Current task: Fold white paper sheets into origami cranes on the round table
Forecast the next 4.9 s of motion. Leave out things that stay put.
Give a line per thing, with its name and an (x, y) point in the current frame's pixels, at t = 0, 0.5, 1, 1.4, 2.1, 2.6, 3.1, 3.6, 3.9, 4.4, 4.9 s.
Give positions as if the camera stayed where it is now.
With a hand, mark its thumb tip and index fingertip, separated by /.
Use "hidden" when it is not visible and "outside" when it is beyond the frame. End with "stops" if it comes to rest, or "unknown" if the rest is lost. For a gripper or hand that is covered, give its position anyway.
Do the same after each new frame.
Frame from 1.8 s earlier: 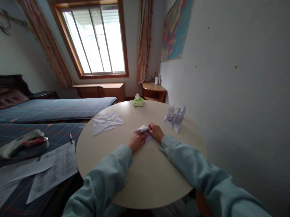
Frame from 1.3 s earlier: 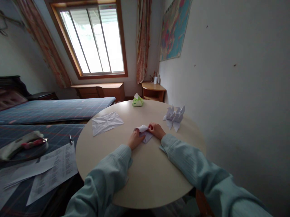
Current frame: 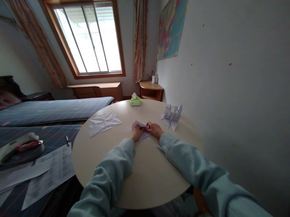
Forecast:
partly folded white origami paper: (142, 130) (142, 130) (144, 131) (144, 130) (144, 130) (144, 131) (145, 134) stops
left hand: (144, 128)/(146, 128) (144, 128)/(145, 128) (142, 131)/(142, 129) (146, 137)/(147, 134) (146, 137)/(147, 135) (143, 131)/(141, 124) (143, 131)/(143, 129) stops

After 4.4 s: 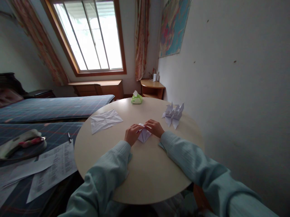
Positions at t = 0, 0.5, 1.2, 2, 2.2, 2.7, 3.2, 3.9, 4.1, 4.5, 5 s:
partly folded white origami paper: (144, 134) (143, 133) (143, 134) (143, 134) (142, 134) (144, 126) (143, 126) (143, 126) (144, 126) (144, 129) (146, 126)
left hand: (142, 129)/(145, 129) (142, 129)/(145, 128) (142, 127)/(143, 126) (143, 126)/(144, 127) (142, 126)/(143, 126) (143, 130)/(145, 128) (149, 141)/(148, 130) (141, 131)/(138, 127) (140, 130)/(136, 126) (140, 132)/(139, 129) (140, 132)/(141, 132)
right hand: (144, 127)/(144, 128) (144, 127)/(144, 129) (143, 127)/(143, 128) (143, 129)/(142, 129) (143, 129)/(142, 128) (148, 124)/(148, 125) (148, 125)/(147, 120) (149, 124)/(149, 124) (149, 124)/(148, 123) (146, 127)/(144, 123) (148, 121)/(148, 125)

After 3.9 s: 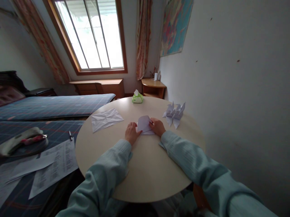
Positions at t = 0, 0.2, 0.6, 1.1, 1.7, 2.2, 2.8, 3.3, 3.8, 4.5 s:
left hand: (141, 130)/(138, 127) (141, 129)/(137, 125) (140, 131)/(140, 128) (141, 131)/(141, 131) (145, 132)/(146, 132) (146, 134)/(148, 132) (144, 133)/(146, 131) (145, 133)/(146, 131) (144, 137)/(147, 133) (143, 136)/(145, 133)
right hand: (150, 123)/(149, 123) (150, 123)/(149, 123) (146, 127)/(145, 122) (149, 120)/(148, 124) (149, 122)/(148, 124) (146, 127)/(146, 124) (149, 122)/(152, 121) (146, 128)/(146, 128) stops

